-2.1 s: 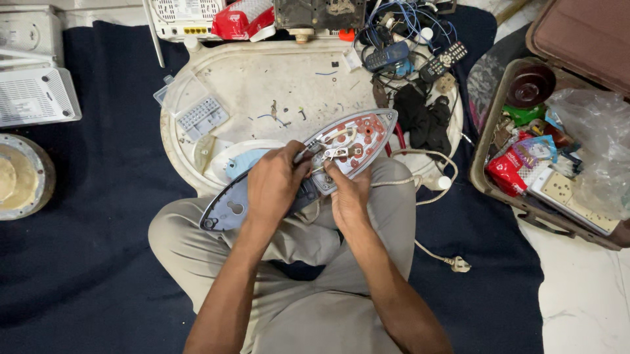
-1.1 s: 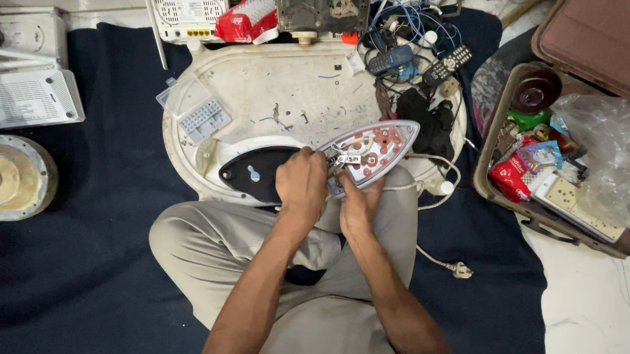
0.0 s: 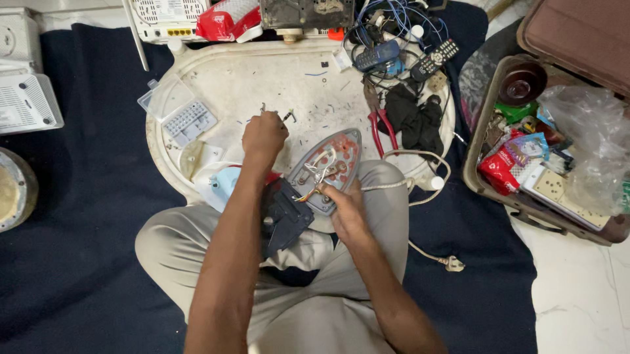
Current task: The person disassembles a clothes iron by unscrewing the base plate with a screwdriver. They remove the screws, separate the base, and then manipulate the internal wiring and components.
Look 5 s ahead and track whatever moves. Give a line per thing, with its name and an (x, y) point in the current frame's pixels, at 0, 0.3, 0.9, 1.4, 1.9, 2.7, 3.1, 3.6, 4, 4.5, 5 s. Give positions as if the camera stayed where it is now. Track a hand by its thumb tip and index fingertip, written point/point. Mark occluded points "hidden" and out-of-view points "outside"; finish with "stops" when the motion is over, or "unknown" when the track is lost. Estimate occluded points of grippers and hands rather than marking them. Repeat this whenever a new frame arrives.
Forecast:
metal iron soleplate with red sealant: (328, 167) (335, 163) (341, 156) (352, 153) (348, 160) (342, 162) (339, 164) (354, 152) (362, 141) (365, 135) (363, 131)
dark gray plastic iron base cover: (285, 214) (290, 208) (290, 207) (267, 205) (261, 207) (271, 208) (269, 208) (270, 197) (271, 193) (276, 190) (275, 190)
green-handled screwdriver: (283, 119) (283, 129) (274, 170) (284, 194) (290, 204) (310, 195) (311, 194) (307, 197) (302, 202) stops
left hand: (279, 126)/(275, 126) (278, 136)/(274, 137) (283, 170)/(276, 157) (292, 193)/(284, 183) (296, 207)/(290, 190) (318, 208)/(315, 185) (321, 205)/(317, 182) (312, 204)/(307, 183) (306, 208)/(302, 191) stops
right hand: (322, 187)/(326, 166) (327, 182)/(339, 160) (324, 175)/(346, 153) (331, 178)/(358, 154) (349, 169)/(348, 161) (356, 166)/(348, 156) (353, 167)/(343, 160) (351, 167)/(352, 154) (344, 168)/(364, 144) stops

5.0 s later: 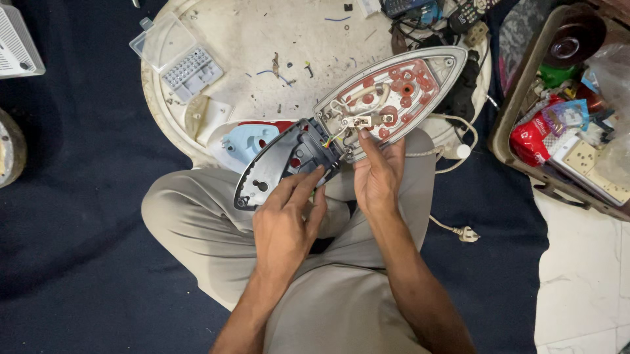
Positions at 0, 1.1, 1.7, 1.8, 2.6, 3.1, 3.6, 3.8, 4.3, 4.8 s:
metal iron soleplate with red sealant: (388, 98) (384, 100) (359, 110) (356, 110) (352, 111) stops
dark gray plastic iron base cover: (282, 163) (277, 155) (278, 170) stops
green-handled screwdriver: (319, 183) (315, 179) (320, 178) (324, 172) (325, 165) stops
right hand: (364, 135)/(381, 113) (376, 129)/(379, 106) (365, 130)/(370, 109) (364, 130)/(368, 110) (360, 129)/(364, 111) (357, 131)/(360, 111) stops

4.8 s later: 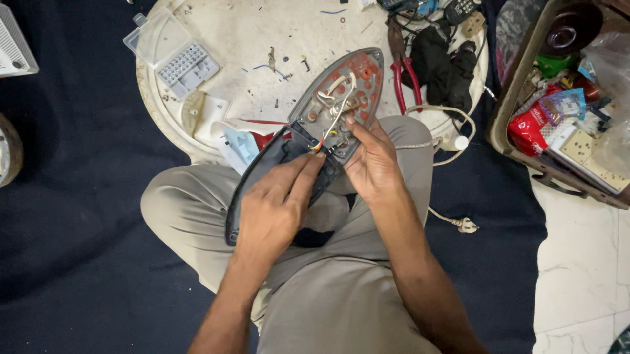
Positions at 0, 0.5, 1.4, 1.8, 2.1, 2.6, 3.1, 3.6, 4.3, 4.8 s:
metal iron soleplate with red sealant: (341, 102) (340, 91) (342, 89) (339, 93) (345, 84) (354, 78) (354, 78) (357, 79) stops
dark gray plastic iron base cover: (271, 167) (274, 176) (269, 175) (269, 175) (286, 168) (290, 160) (294, 161) (301, 163) (291, 164) (295, 165)
green-handled screwdriver: (322, 158) (307, 180) (321, 160) (322, 161) (309, 179) (312, 174) (308, 175) (310, 174) (302, 177) (304, 177)
left hand: (306, 188)/(316, 157) (316, 180)/(313, 162) (315, 186)/(317, 164) (314, 185)/(320, 163) (316, 185)/(311, 163) (322, 177)/(309, 167) (322, 178)/(309, 167) (318, 173)/(305, 161) (308, 183)/(297, 173) (312, 184)/(295, 174)
right hand: (351, 119)/(349, 101) (355, 117)/(353, 96) (356, 115)/(353, 95) (354, 117)/(350, 98) (355, 115)/(358, 86) (362, 110)/(369, 79) (361, 110)/(371, 81) (363, 112)/(372, 79) (356, 114)/(366, 85) (359, 118)/(372, 86)

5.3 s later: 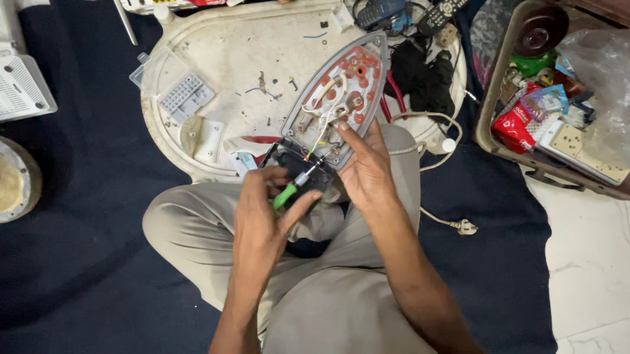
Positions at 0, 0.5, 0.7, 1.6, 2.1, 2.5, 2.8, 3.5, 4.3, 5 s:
metal iron soleplate with red sealant: (338, 98) (338, 98) (337, 98) (339, 105) (342, 103) (337, 103) (339, 105) (336, 104) (330, 108) (344, 129)
dark gray plastic iron base cover: (295, 175) (293, 174) (293, 173) (290, 173) (293, 174) (291, 173) (292, 176) (293, 178) (263, 198) (301, 210)
green-handled screwdriver: (294, 186) (288, 184) (291, 185) (291, 185) (295, 180) (294, 184) (292, 188) (277, 189) (311, 173) (258, 113)
left hand: (307, 192)/(280, 176) (296, 188)/(283, 182) (303, 192)/(283, 179) (298, 187)/(291, 182) (299, 184)/(288, 174) (305, 188)/(285, 172) (298, 188)/(288, 180) (293, 186)/(276, 174) (319, 173)/(313, 158) (270, 109)/(262, 109)
right hand: (342, 127)/(350, 101) (343, 126)/(352, 101) (343, 126)/(353, 100) (345, 128)/(353, 106) (346, 128)/(352, 104) (344, 127)/(351, 102) (343, 128)/(353, 103) (342, 127)/(349, 102) (337, 136)/(343, 115) (351, 145)/(354, 128)

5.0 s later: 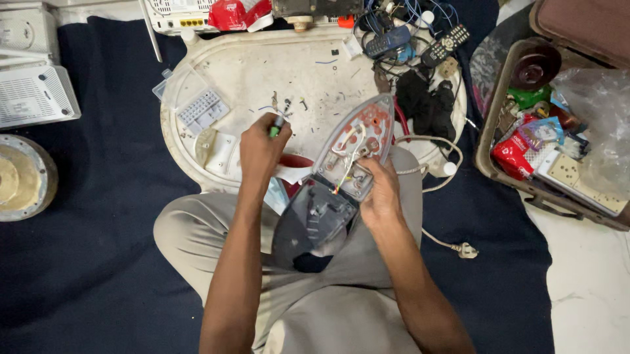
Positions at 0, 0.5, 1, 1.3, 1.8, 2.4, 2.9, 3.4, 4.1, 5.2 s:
metal iron soleplate with red sealant: (356, 146) (358, 153) (352, 143) (358, 139) (365, 138) (367, 131) (368, 130) (371, 130) (372, 127) (387, 129)
dark gray plastic iron base cover: (311, 220) (316, 224) (311, 218) (320, 214) (326, 208) (327, 199) (320, 196) (319, 194) (319, 190) (325, 185)
green-handled screwdriver: (277, 126) (286, 130) (280, 145) (311, 179) (320, 183) (306, 191) (313, 200) (305, 202) (310, 191) hidden
left hand: (288, 123)/(281, 122) (289, 136)/(282, 132) (287, 148)/(280, 131) (314, 186)/(310, 161) (317, 197)/(315, 175) (316, 199)/(319, 174) (317, 213)/(320, 174) (314, 211)/(314, 178) (311, 212)/(318, 173) (321, 202)/(318, 166)
right hand: (363, 160)/(366, 145) (367, 161)/(365, 149) (358, 160)/(356, 151) (368, 156)/(360, 147) (376, 152)/(362, 142) (374, 151)/(360, 140) (365, 149)/(360, 133) (372, 143)/(367, 125) (368, 143)/(366, 129) (376, 147)/(382, 134)

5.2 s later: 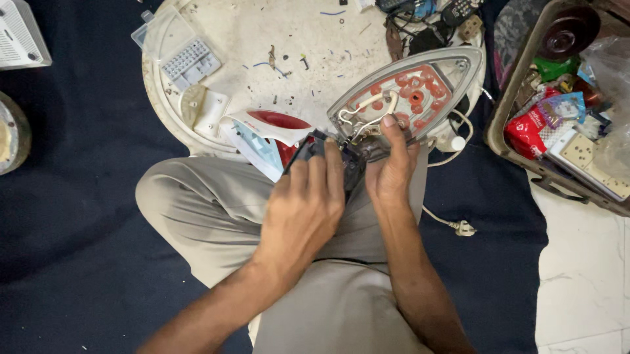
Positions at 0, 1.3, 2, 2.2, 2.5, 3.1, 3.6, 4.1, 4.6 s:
metal iron soleplate with red sealant: (402, 101) (390, 109) (381, 115) (378, 117) stops
dark gray plastic iron base cover: (330, 164) hidden (333, 183) (332, 184) (327, 191) hidden hidden (327, 208) hidden
left hand: (324, 184)/(323, 143) (325, 170)/(318, 149) (331, 164)/(323, 165) (334, 163)/(326, 165) (338, 159)/(326, 168) (334, 169)/(334, 150) (335, 168)/(333, 155) (325, 168)/(323, 166) (329, 163)/(328, 163)
right hand: (388, 122)/(395, 106) (380, 129)/(388, 117) (371, 133)/(380, 121) (370, 134)/(376, 124) (371, 135)/(379, 130) (376, 135)/(378, 134) (371, 133)/(369, 125) (369, 134)/(375, 128) (370, 134)/(375, 126)

